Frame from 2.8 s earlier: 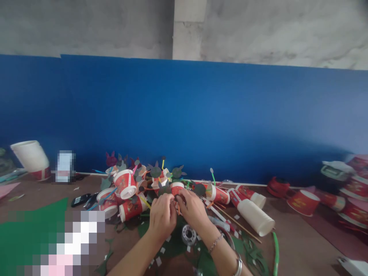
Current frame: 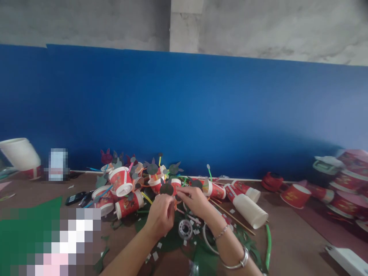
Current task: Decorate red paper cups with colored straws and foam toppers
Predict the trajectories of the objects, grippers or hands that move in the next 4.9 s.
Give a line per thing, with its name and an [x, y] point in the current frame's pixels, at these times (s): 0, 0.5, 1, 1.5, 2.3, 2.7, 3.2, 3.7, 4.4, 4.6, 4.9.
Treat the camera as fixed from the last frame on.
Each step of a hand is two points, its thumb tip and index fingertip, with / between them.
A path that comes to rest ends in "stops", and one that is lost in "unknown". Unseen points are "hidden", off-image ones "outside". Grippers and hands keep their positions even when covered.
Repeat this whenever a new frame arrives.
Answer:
left hand: [172, 203]/[175, 203] [168, 195]/[172, 193] [169, 204]/[178, 204] [162, 194]/[171, 194] [160, 237]/[167, 247] [165, 237]/[169, 228] [164, 240]/[171, 241] [168, 245]/[171, 253] [173, 248]/[176, 256] [190, 267]/[183, 272] [188, 254]/[187, 259]
right hand: [180, 193]/[175, 198] [208, 203]/[210, 209] [201, 206]/[205, 213] [171, 239]/[169, 238] [174, 229]/[170, 233] [176, 228]/[169, 229] [178, 225]/[169, 226] [209, 204]/[206, 210] [220, 203]/[219, 210] [217, 201]/[215, 207] [216, 211]/[210, 212]

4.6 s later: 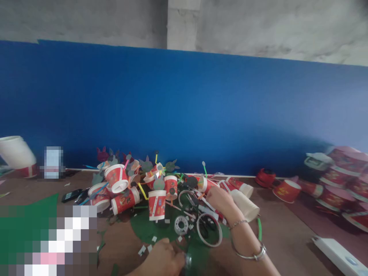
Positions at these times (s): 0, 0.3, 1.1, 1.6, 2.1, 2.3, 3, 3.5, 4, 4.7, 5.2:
thin white tape ring: [209, 229] [209, 229] [209, 229] [209, 229] [209, 231] [206, 225] [193, 196] [184, 195] [185, 196] [187, 202] [192, 203]
left hand: [183, 259]/[177, 264] [181, 247]/[181, 252] [172, 244]/[178, 242] [176, 238]/[182, 233] [172, 236]/[178, 238] [172, 232]/[178, 232] [181, 207]/[186, 196] [177, 200]/[178, 203] [170, 191]/[171, 197] [170, 191]/[174, 201] [169, 190]/[174, 198]
right hand: [211, 197]/[209, 202] [210, 206]/[204, 207] [204, 211]/[201, 216] [214, 204]/[212, 207] [204, 227]/[208, 228] [206, 235]/[203, 227] [194, 203]/[187, 206] [185, 201]/[190, 213] [189, 189]/[197, 201] [177, 200]/[178, 202] [178, 200]/[176, 204]

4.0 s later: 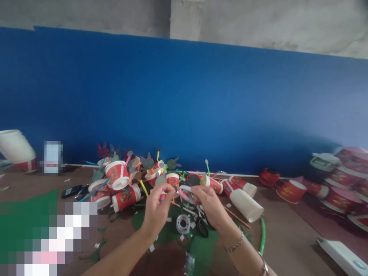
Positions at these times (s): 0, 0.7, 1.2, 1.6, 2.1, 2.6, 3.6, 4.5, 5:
thin white tape ring: [188, 195] [189, 201] [192, 203] [195, 205] stops
left hand: [173, 189]/[174, 196] [173, 189]/[177, 199] [171, 188]/[177, 196] [162, 181]/[165, 174] [163, 183]/[167, 177] [166, 185]/[169, 176] [183, 193]/[180, 203] [178, 196]/[177, 201] [177, 197]/[178, 202]
right hand: [193, 188]/[201, 200] [179, 198]/[181, 201] [181, 199]/[179, 202] [173, 227]/[173, 230] [175, 224]/[173, 227] [177, 215]/[174, 219] [183, 192]/[186, 204] [183, 195]/[181, 199] [181, 197]/[177, 201]

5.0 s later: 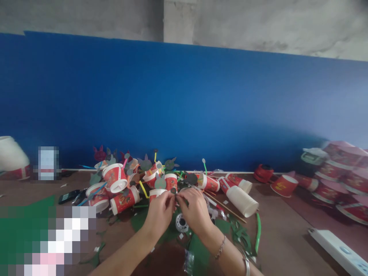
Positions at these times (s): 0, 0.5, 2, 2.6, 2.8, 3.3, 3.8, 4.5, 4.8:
small pale blue glue tube: hidden hidden [204, 207] [187, 202] [188, 202] [205, 199] hidden hidden hidden
right hand: [179, 197]/[176, 200] [178, 197]/[174, 201] [211, 211]/[206, 208] [188, 202]/[188, 208] [186, 203]/[187, 206] [215, 203]/[209, 196] [180, 193]/[183, 201] [179, 189]/[181, 195] [178, 195]/[178, 201]

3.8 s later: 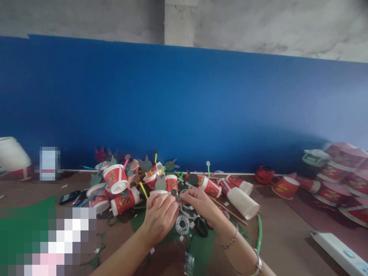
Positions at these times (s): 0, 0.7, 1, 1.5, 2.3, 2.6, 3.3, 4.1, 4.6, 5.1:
red paper cup with straws and foam topper: [158, 200] [158, 200] [158, 201] [159, 208] [165, 203] [176, 202] [176, 206] stops
left hand: [176, 205]/[179, 206] [174, 192]/[174, 198] [178, 195]/[176, 202] [171, 192]/[173, 192] [153, 189]/[155, 186] [170, 191]/[171, 188] [170, 192]/[174, 191] [169, 194]/[169, 189] [169, 192]/[168, 192] [167, 191]/[168, 193]
right hand: [180, 194]/[184, 203] [180, 191]/[182, 196] [178, 197]/[178, 202] [185, 195]/[186, 199] [176, 187]/[174, 188] [185, 186]/[183, 187] [170, 190]/[169, 192] stops

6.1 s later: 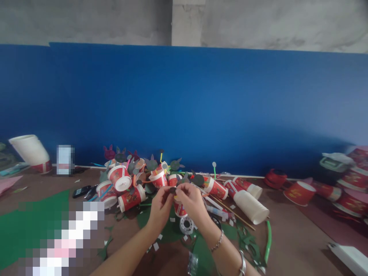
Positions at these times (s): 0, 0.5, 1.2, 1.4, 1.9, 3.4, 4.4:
left hand: [174, 193]/[174, 192] [174, 192]/[174, 192] [175, 192]/[175, 192] [175, 194]/[176, 192] [174, 191]/[175, 192] [171, 187]/[172, 191] [180, 194]/[161, 170]
right hand: [177, 190]/[177, 194] [175, 191]/[176, 195] [176, 191]/[177, 193] [178, 190]/[177, 193] [178, 191]/[177, 194] [180, 202]/[176, 210] [183, 182]/[185, 188]

